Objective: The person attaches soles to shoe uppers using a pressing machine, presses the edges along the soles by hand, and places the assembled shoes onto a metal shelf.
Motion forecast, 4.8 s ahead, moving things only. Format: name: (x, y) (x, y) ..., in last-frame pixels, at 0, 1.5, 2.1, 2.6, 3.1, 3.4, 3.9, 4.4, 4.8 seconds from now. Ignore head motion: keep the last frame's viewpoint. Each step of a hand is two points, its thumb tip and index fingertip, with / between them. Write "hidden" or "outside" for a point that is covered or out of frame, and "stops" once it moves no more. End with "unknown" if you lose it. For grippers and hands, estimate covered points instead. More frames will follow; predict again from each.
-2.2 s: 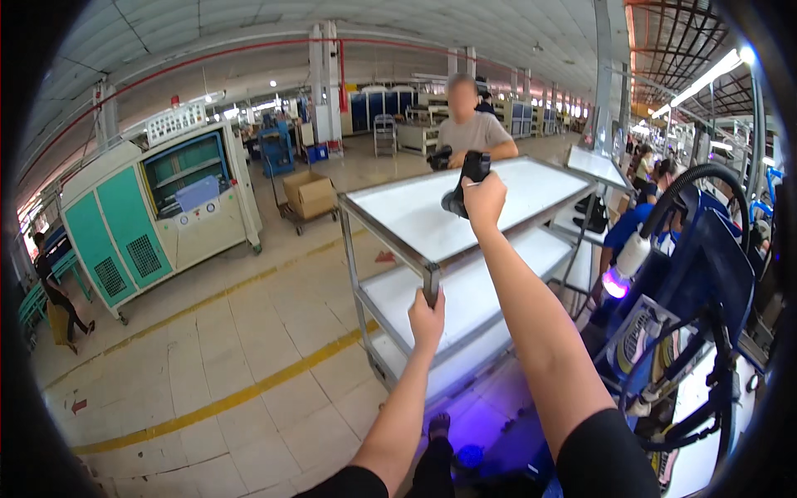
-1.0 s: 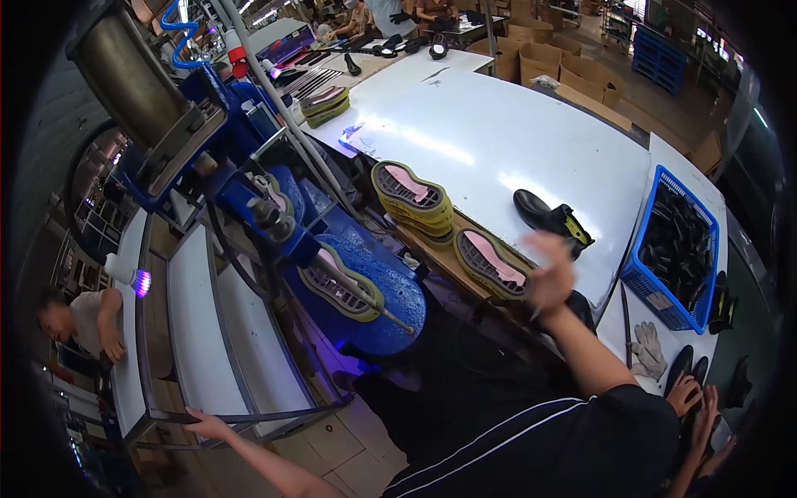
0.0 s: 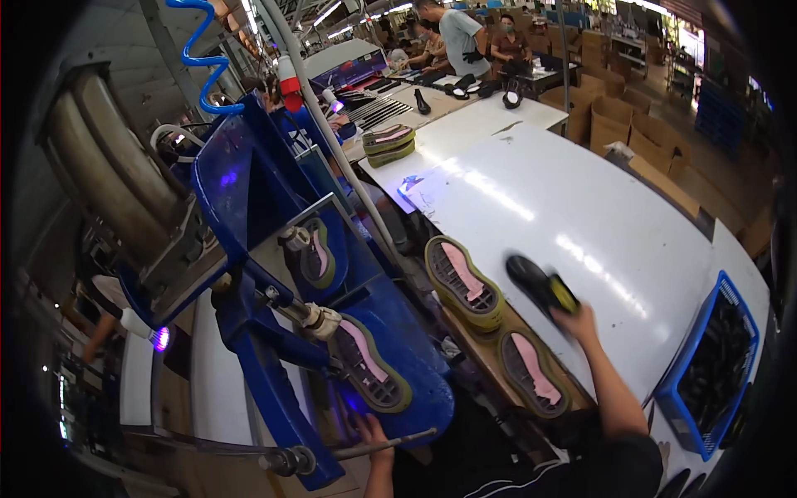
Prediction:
black shoe upper with yellow lining: (543, 286) (310, 272) hidden hidden hidden hidden hidden hidden hidden
blue press swing arm with rod: (271, 380) (265, 366) (255, 362) (255, 362) (260, 360) (259, 357) (255, 355) (264, 364) (266, 365)
thin pen-like stick: hidden (312, 433) (316, 444) (317, 441) (319, 435) (326, 433) (344, 420) (362, 406) (362, 408)
left hand: (366, 415)/(351, 408) (391, 409)/(366, 399) (454, 415)/(437, 401) (451, 413)/(441, 402) (450, 411)/(441, 403) (450, 413)/(438, 405) (453, 411)/(445, 396) (460, 408)/(451, 393) (459, 409)/(450, 393)
right hand: (543, 308)/(551, 297) outside/(298, 457) outside/(312, 468) outside/(314, 470) (364, 491)/(331, 470) outside/(348, 467) (404, 493)/(362, 457) (428, 445)/(385, 454) (433, 440)/(379, 456)

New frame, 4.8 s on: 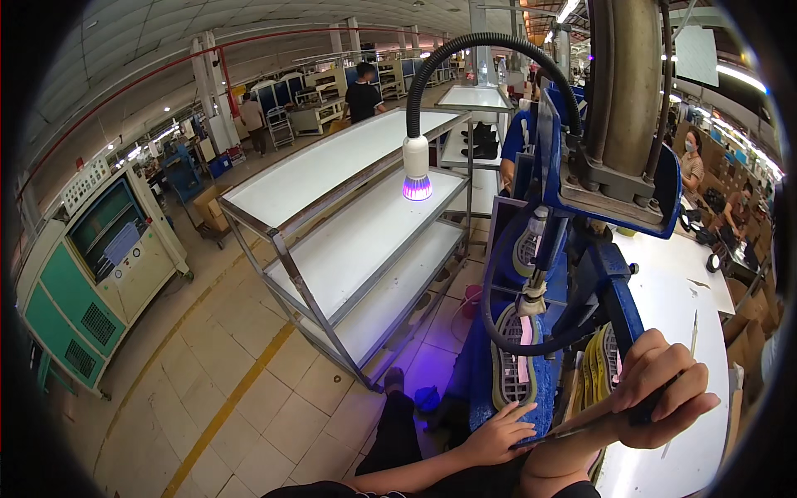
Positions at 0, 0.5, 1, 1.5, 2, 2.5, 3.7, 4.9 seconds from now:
metal shelf cart with white shelves: (367, 237) (367, 237) (367, 237) (367, 237) (367, 238) (370, 242) (367, 272) (382, 267)
blue press swing arm with rod: (623, 311) (621, 309) (620, 311) (619, 308) (627, 308) (626, 311) (627, 309) (640, 303)
thin pen-like stick: (687, 371) (688, 369) (689, 368) (688, 362) (695, 365) (691, 368) hidden (692, 348)
left hand: (527, 447)/(534, 431) (526, 449)/(534, 432) (528, 449)/(534, 432) (531, 445)/(534, 431) (303, 280)/(275, 285) (319, 268)/(315, 282) (350, 346)/(316, 346) (436, 448)/(439, 441)
right hand: (714, 396)/(656, 413) (713, 397)/(655, 416) (715, 394)/(657, 417) (719, 392)/(662, 407) (725, 374)/(672, 398) (722, 373)/(669, 399) (729, 375)/(677, 401) (712, 400)/(650, 389)

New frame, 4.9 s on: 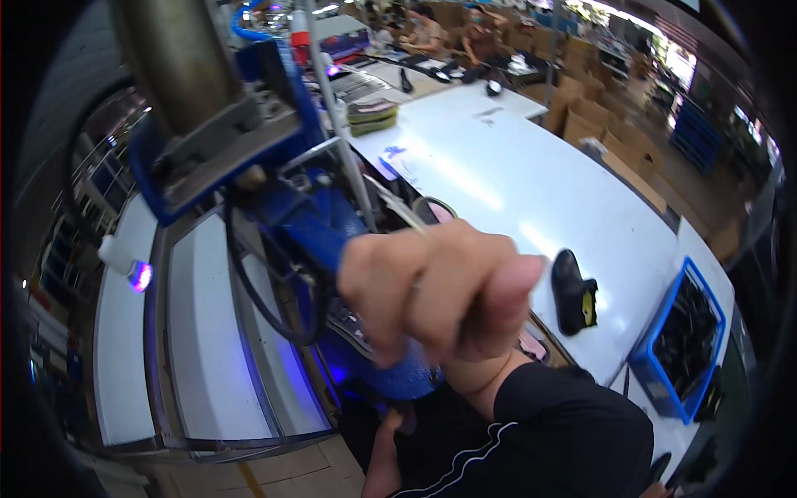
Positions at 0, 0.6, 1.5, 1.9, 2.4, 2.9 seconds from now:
black shoe upper with yellow lining: (573, 293) (573, 293) (496, 292) (367, 307) (361, 306) (368, 305)
blue press swing arm with rod: (318, 243) (356, 259) stops
thin pen-like stick: (436, 243) hidden hidden hidden (400, 336) (406, 339)
left hand: (405, 412)/(402, 406) (403, 413)/(401, 406) (352, 385)/(345, 377) (411, 355)/(350, 341) stops
right hand: (554, 282)/(414, 341) (628, 289)/(608, 279) (531, 301)/(532, 275) (378, 314)/(379, 296) (363, 329)/(365, 318) (367, 331)/(370, 323)

